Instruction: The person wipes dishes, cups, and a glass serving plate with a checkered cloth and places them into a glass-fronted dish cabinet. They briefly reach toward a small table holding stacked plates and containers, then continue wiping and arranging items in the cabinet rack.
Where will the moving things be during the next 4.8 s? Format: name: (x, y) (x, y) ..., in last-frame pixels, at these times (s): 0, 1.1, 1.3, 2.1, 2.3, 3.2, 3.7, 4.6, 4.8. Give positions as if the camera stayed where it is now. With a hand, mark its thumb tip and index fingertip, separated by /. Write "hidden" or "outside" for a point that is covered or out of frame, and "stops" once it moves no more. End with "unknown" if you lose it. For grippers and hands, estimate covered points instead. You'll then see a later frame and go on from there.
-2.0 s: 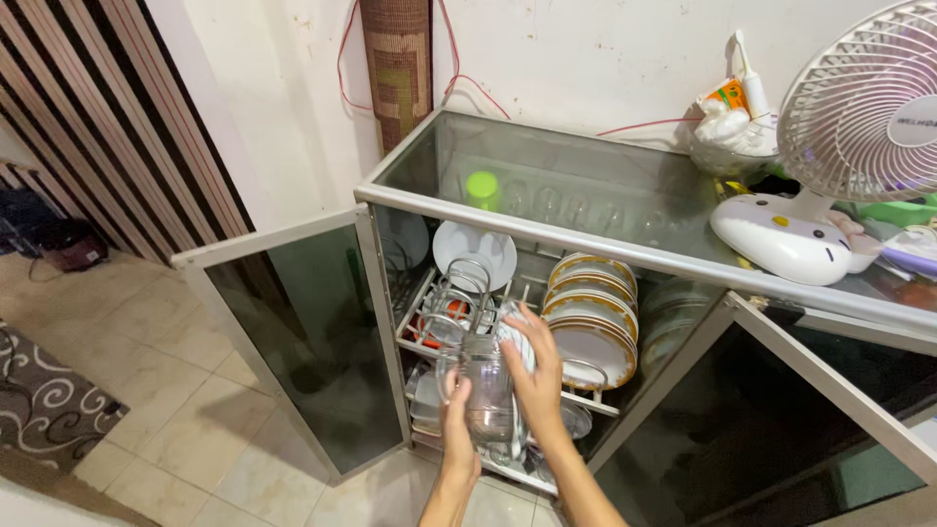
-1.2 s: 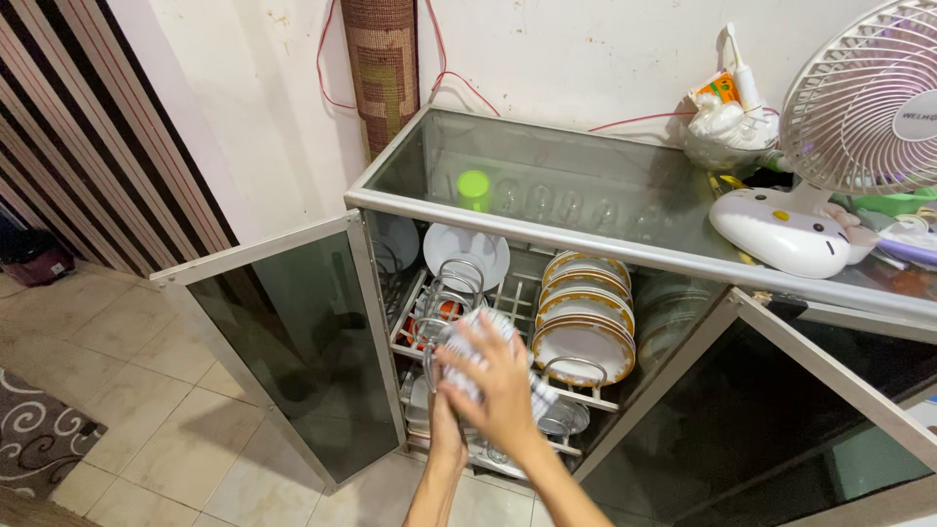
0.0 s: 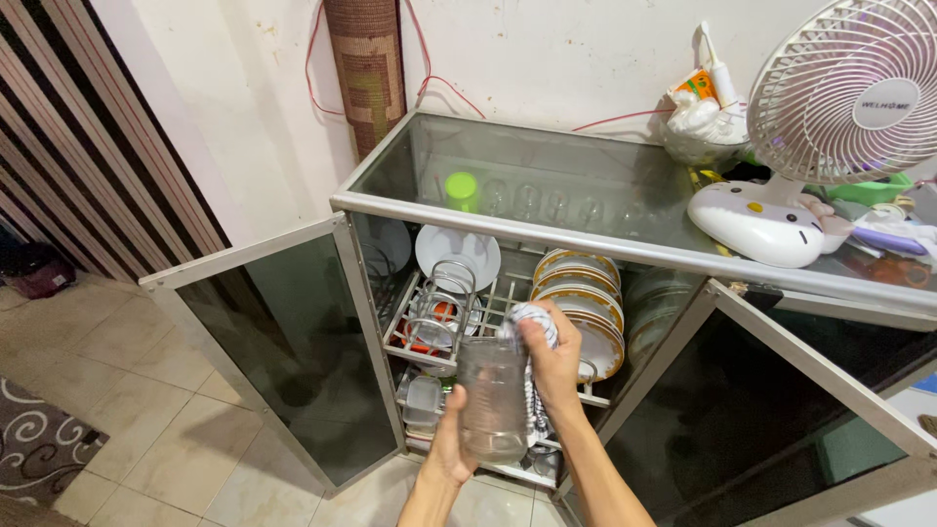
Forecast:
clear glass mug with handle: (492, 398) (478, 397) (487, 431) (494, 400) (502, 393) (524, 391) (519, 403) (531, 413) (571, 433)
checkered cloth: (533, 334) (561, 354) (537, 403) (491, 403) (494, 393) (519, 390) (512, 400) (570, 445) (614, 394)
left hand: (457, 389)/(495, 380) (451, 373)/(482, 377) (476, 388)/(501, 393) (448, 350)/(471, 350) (430, 349)/(470, 344) (477, 358)/(482, 353) (462, 369)/(493, 346) (478, 393)/(525, 395) (523, 439)/(596, 413)
right hand: (515, 327)/(513, 322) (573, 326)/(583, 313) (520, 423)/(514, 363) (500, 464)/(480, 394) (510, 451)/(482, 391) (516, 449)/(504, 388) (520, 481)/(507, 405) (569, 466)/(568, 435) (596, 369)/(597, 369)

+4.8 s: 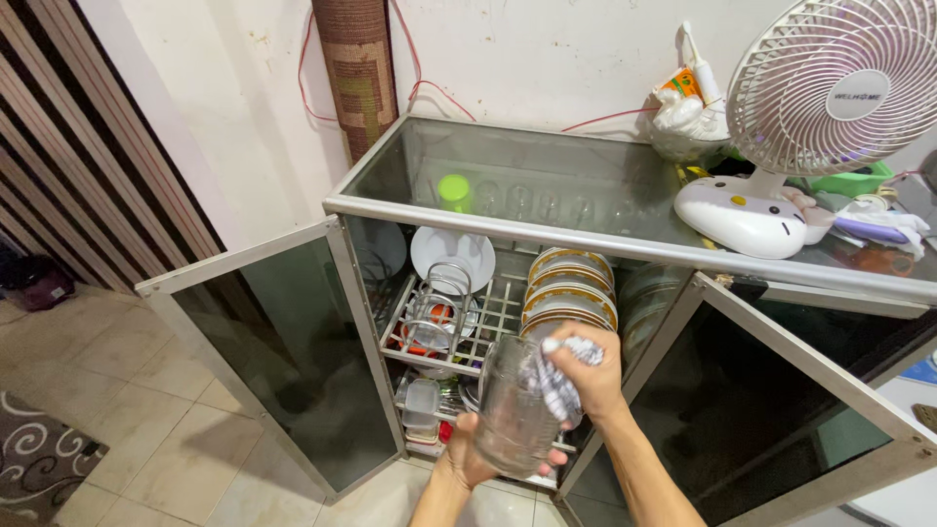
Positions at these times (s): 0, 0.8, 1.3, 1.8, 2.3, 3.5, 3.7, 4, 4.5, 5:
clear glass mug with handle: (520, 408) (550, 384) (560, 387) (540, 390) (583, 397) (543, 388) (541, 359) (546, 370) (586, 410) (594, 404)
checkered cloth: (562, 372) (552, 322) (542, 319) (529, 328) (557, 348) (557, 335) (542, 393) (614, 380) (561, 344) (709, 206)
left hand: (472, 413)/(548, 391) (518, 377)/(515, 352) (531, 384)/(521, 355) (511, 387)/(528, 368) (546, 389)/(543, 363) (508, 374)/(539, 362) (503, 371)/(546, 354) (501, 369)/(543, 353) (551, 398)/(574, 387) (567, 402)/(579, 378)
right hand: (546, 348)/(547, 348) (562, 324)/(562, 295) (568, 345)/(569, 309) (554, 380)/(567, 329) (586, 327)/(585, 334) (603, 391)/(602, 343) (589, 447)/(588, 412) (665, 421)/(656, 387) (619, 341)/(600, 327) (702, 245)/(727, 203)

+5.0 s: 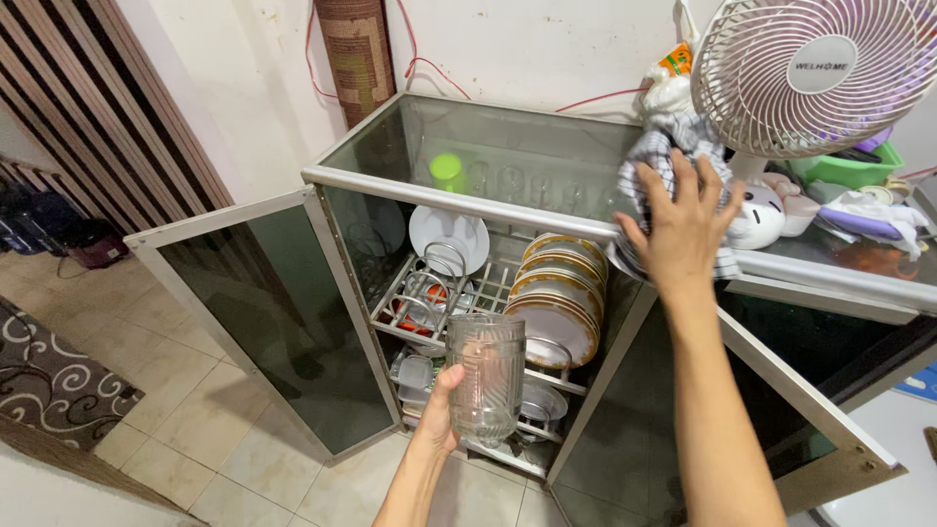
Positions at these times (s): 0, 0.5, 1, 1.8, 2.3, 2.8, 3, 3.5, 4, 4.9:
clear glass mug with handle: (485, 375) (457, 340) (435, 303) (399, 197) (397, 161) (404, 163) (404, 163) (406, 170) (406, 170) hidden
checkered cloth: (674, 190) (680, 223) stops
left hand: (457, 369)/(490, 351) (440, 332)/(456, 319) (404, 284)/(438, 292) (381, 202)/(369, 196) (379, 166)/(360, 147) (386, 162)/(373, 148) (381, 154)/(371, 138) (379, 160)/(370, 142) (459, 284)/(453, 235) outside
right hand: (617, 223)/(641, 178) (595, 285)/(589, 256) (456, 344)/(459, 314) (394, 201)/(396, 206) (379, 158)/(386, 161) (386, 155)/(404, 156) (387, 160)/(402, 161) (390, 184)/(403, 160) (491, 311)/(508, 263) unknown

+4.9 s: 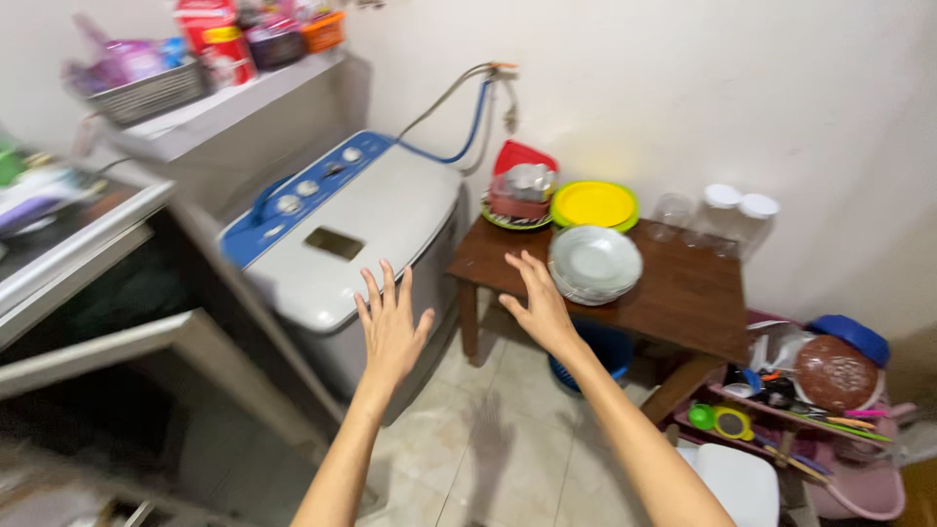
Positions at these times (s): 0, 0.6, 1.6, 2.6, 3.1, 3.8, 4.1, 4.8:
scalloped glass serving plate: (594, 261) (594, 261) (603, 249) (544, 210) (349, 362) outside outside outside
left hand: (431, 313)/(405, 269) (550, 264)/(532, 239) (600, 242)/(573, 220) (557, 203)/(521, 190) (362, 442)/(288, 406) outside outside outside
right hand: (503, 300)/(510, 257) (618, 273)/(636, 256) (645, 240)/(654, 237) (595, 199)/(599, 192) (408, 321)/(408, 311) outside outside outside

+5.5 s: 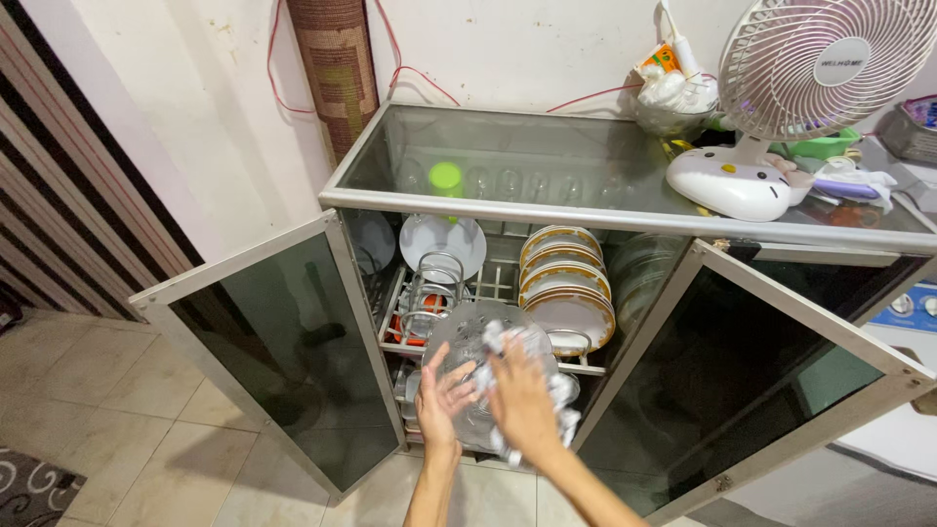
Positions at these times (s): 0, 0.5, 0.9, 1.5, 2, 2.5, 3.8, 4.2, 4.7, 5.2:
checkered cloth: (524, 389) (532, 384) (545, 354) (523, 387) (599, 349) (537, 311) (558, 316) (503, 310) (518, 362) (577, 317)
scalloped glass serving plate: (488, 373) (489, 367) (503, 364) (492, 354) (521, 337) (523, 354) (509, 346) (524, 359) (513, 345) (523, 352)
left hand: (424, 371)/(444, 350) (427, 362)/(448, 342) (441, 356)/(464, 337) (417, 327)/(459, 325) (462, 338)/(479, 327) (463, 346)/(500, 345) (437, 348)/(481, 342) (460, 347)/(492, 342) (444, 352)/(478, 341) (447, 353)/(491, 350)
right hand: (487, 393)/(490, 354) (497, 378)/(501, 341) (498, 345)/(508, 307) (520, 402)/(510, 373) (592, 322)/(610, 313) (527, 315)/(525, 286) (547, 322)/(556, 294) (492, 336)/(487, 307) (494, 391)/(494, 360) (578, 297)/(574, 292)

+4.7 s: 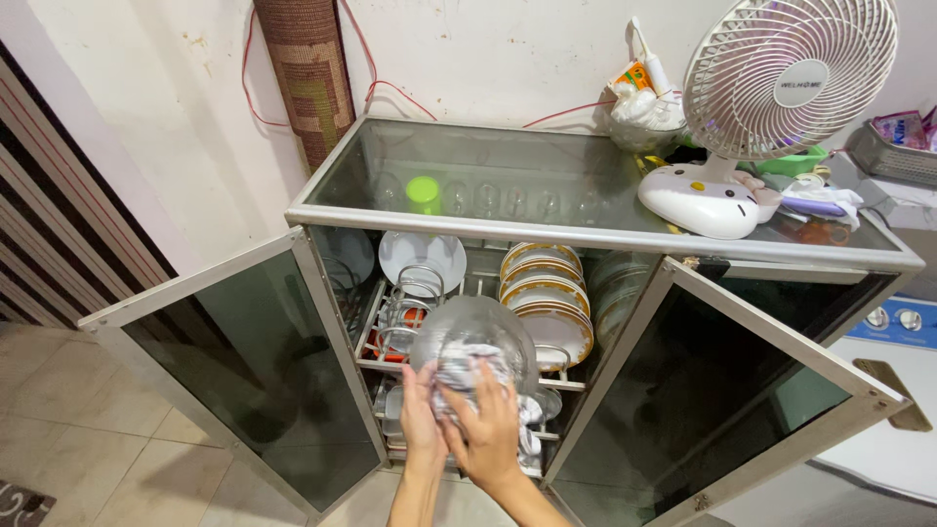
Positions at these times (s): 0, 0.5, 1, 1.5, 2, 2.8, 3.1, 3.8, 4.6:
checkered cloth: (480, 384) (546, 336) (583, 331) (514, 334) (500, 336) (560, 323) (553, 351) (505, 357) (480, 355)
scalloped glass serving plate: (474, 366) (481, 374) (519, 373) (538, 400) (515, 401) (522, 391) (499, 352) (487, 362) (516, 374)
left hand: (402, 374)/(439, 362) (404, 376)/(451, 372) (464, 387)/(496, 364) (491, 408)/(490, 354) (472, 416)/(468, 351) (488, 420)/(497, 376) (488, 403)/(469, 356) (406, 374)/(440, 339) (433, 366)/(457, 346)
right hand: (445, 417)/(445, 385) (537, 318)/(534, 312) (588, 305)/(588, 300) (481, 363)/(473, 328) (471, 354)/(459, 322) (518, 314)/(528, 296) (532, 350)/(570, 326) (473, 388)/(483, 338) (459, 378)/(457, 331)

